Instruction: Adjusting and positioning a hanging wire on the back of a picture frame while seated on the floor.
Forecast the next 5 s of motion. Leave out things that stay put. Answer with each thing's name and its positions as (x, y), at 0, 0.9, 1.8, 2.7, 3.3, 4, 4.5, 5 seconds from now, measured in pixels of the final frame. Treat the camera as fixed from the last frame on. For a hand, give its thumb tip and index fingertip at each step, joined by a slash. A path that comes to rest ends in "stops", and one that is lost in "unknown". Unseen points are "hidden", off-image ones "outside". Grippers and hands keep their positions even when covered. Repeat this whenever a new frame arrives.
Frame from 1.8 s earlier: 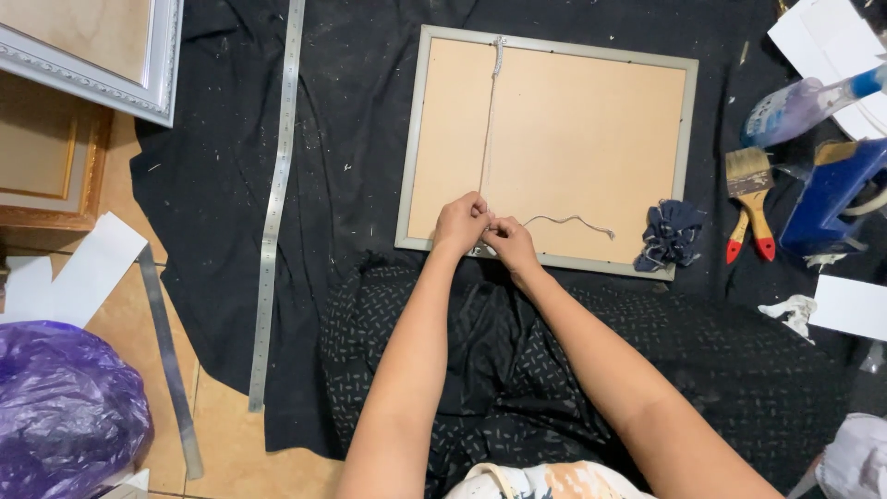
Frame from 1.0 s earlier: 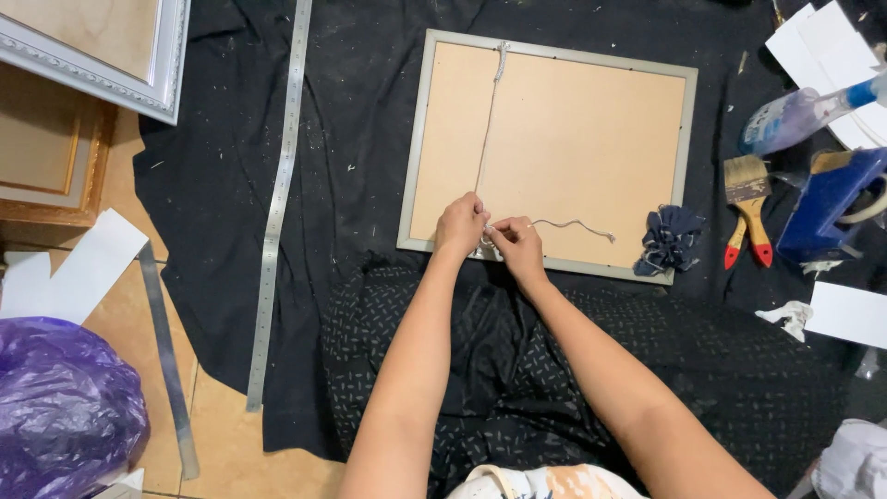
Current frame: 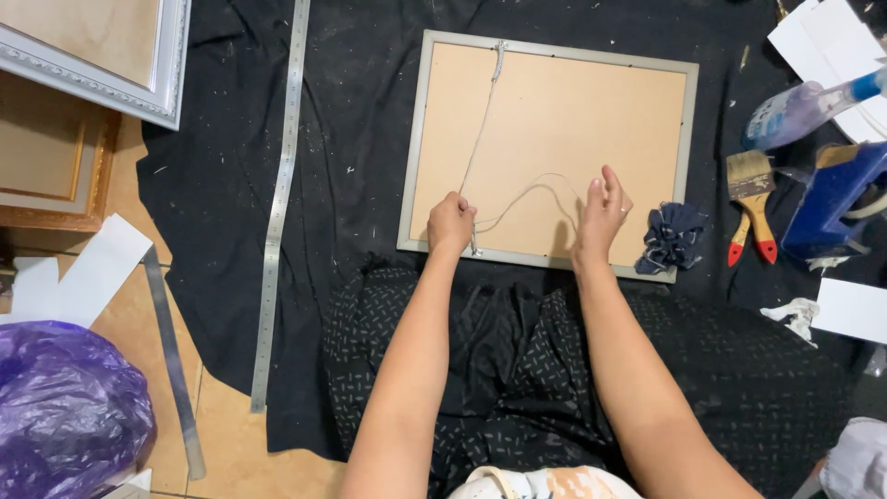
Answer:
left hand: (472, 211)/(467, 214) (481, 216)/(476, 218) (487, 220)/(483, 222) (485, 217)/(478, 220) (487, 218)/(481, 222) (468, 210)/(464, 215) (481, 214)/(474, 218) (481, 213)/(473, 217)
right hand: (595, 180)/(602, 168) (474, 242)/(479, 239) (477, 236)/(478, 229) (488, 233)/(487, 234) (502, 232)/(509, 231) (586, 201)/(594, 198) (484, 234)/(485, 224) (477, 242)/(479, 238)

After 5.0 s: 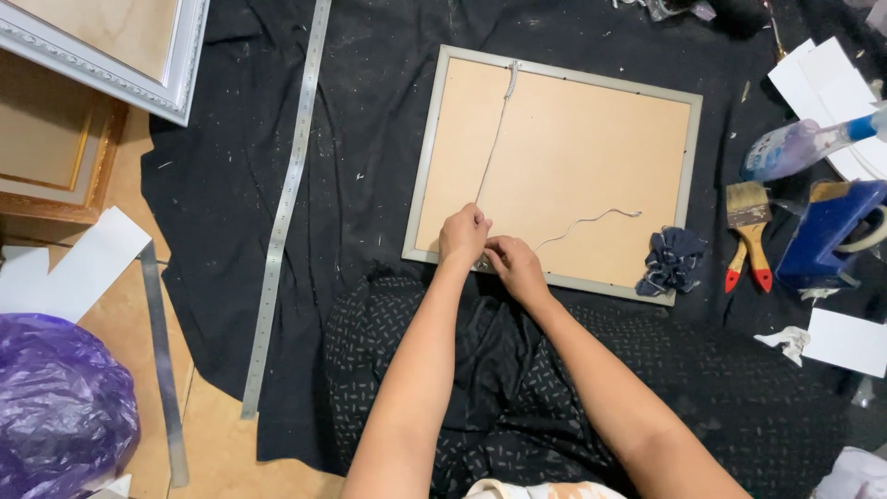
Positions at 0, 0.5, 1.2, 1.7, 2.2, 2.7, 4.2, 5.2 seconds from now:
right hand: (485, 252)/(487, 248) (485, 248)/(500, 241) (490, 239)/(500, 243) (543, 214)/(536, 217) (595, 199)/(624, 182) (491, 248)/(495, 242) (493, 236)/(494, 237) (597, 201)/(604, 205)

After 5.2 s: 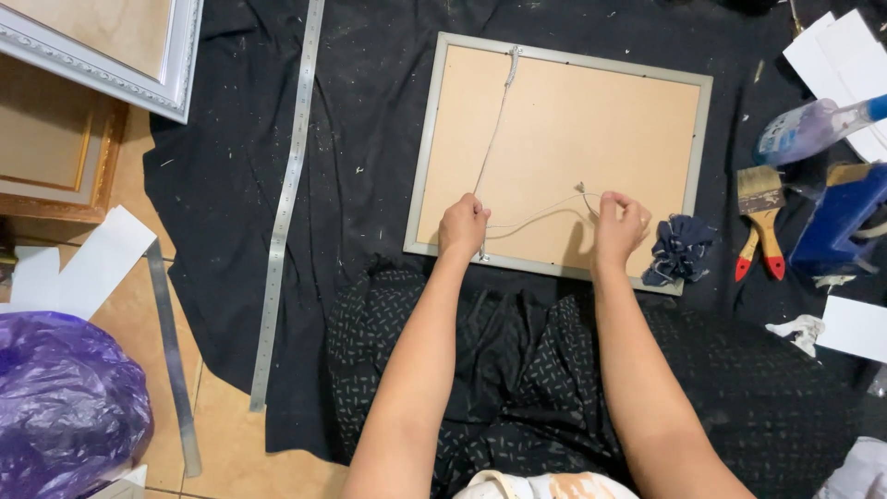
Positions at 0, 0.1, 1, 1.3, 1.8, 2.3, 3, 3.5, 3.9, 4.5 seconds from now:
left hand: (487, 213)/(479, 218) (489, 214)/(482, 219) (492, 219)/(484, 222) (493, 219)/(485, 221) (499, 226)/(495, 225) (500, 227)/(496, 225) (498, 223)/(491, 227) (496, 221)/(489, 224) stops
right hand: (602, 195)/(610, 199) (581, 201)/(608, 182) (490, 248)/(491, 243) (491, 241)/(494, 237) (496, 243)/(499, 227) (495, 239)/(497, 237) (500, 234)/(502, 241) (493, 239)/(494, 242) (501, 227)/(505, 235) (511, 221)/(510, 230)

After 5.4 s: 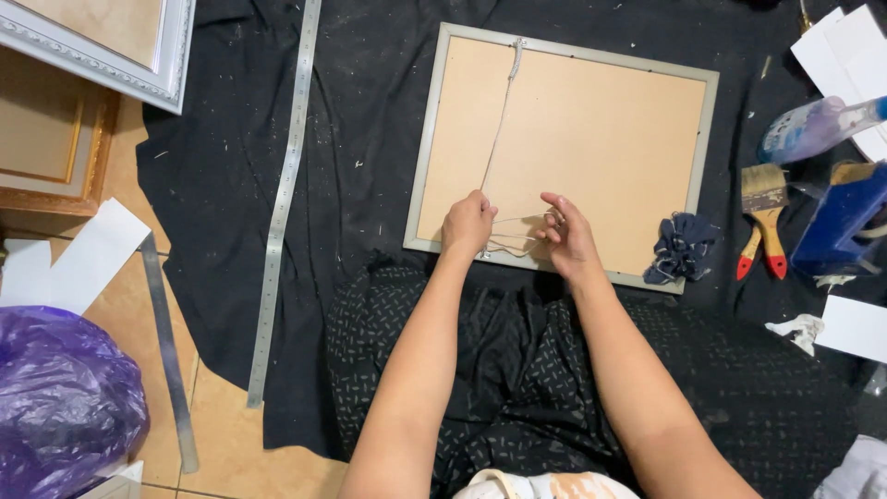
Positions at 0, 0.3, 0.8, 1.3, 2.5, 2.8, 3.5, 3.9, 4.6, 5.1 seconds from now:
right hand: (560, 197)/(547, 193) (573, 194)/(563, 189) (586, 190)/(570, 184) (569, 199)/(574, 197) (490, 239)/(493, 232) (490, 234)/(497, 227) (491, 231)/(492, 231) (490, 231)/(492, 219) (492, 229)/(495, 229) (499, 230)/(506, 230)

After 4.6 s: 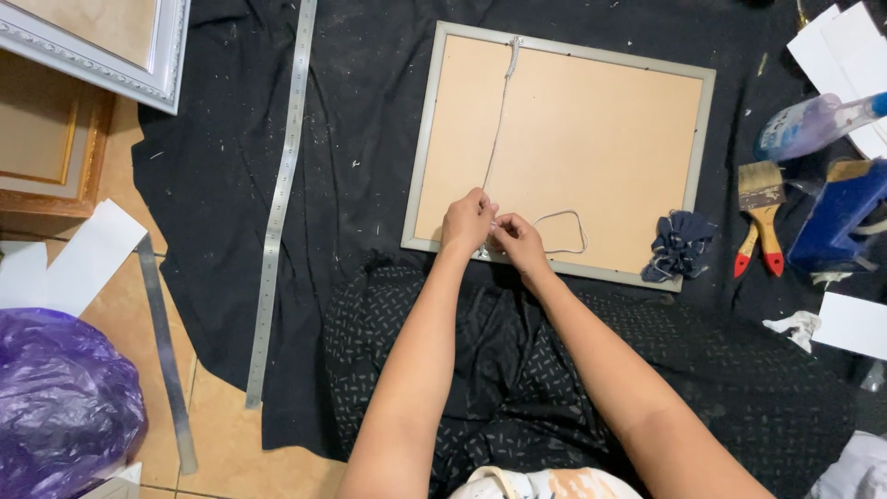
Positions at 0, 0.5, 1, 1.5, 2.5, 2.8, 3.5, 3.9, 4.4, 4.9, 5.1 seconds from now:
right hand: (489, 227)/(491, 227) (496, 228)/(503, 228) (541, 218)/(543, 215) (567, 211)/(571, 189) (495, 230)/(502, 231) (493, 236)/(497, 231) (485, 228)/(487, 222) (487, 226)/(493, 214) (487, 226)/(492, 222) (494, 223)/(491, 227) (511, 217)/(510, 226)

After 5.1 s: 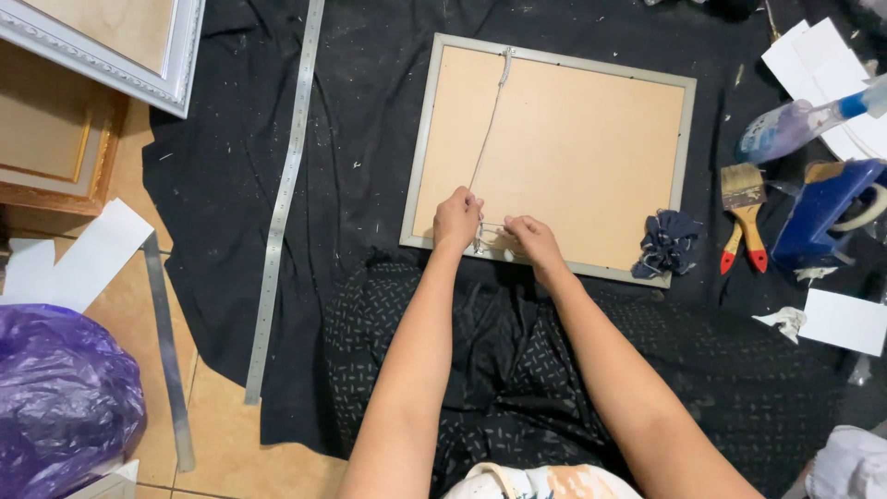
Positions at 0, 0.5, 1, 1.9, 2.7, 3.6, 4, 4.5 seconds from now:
thin gray hanging cord: (484, 225) (482, 222) (475, 229) (478, 230) (480, 222) (490, 232) stops
left hand: (480, 203)/(475, 211) (472, 203)/(468, 212) (473, 207)/(471, 213) (476, 206)/(473, 215) (477, 202)/(472, 212) (490, 222)/(484, 221) (491, 246)/(490, 236) (490, 248)/(488, 239)
right hand: (506, 220)/(505, 230) (625, 196)/(623, 213) (480, 237)/(482, 233) (473, 247)/(484, 240) (478, 232)/(484, 223) (489, 236)/(492, 227) (506, 225)/(509, 219) (574, 191)/(572, 188)

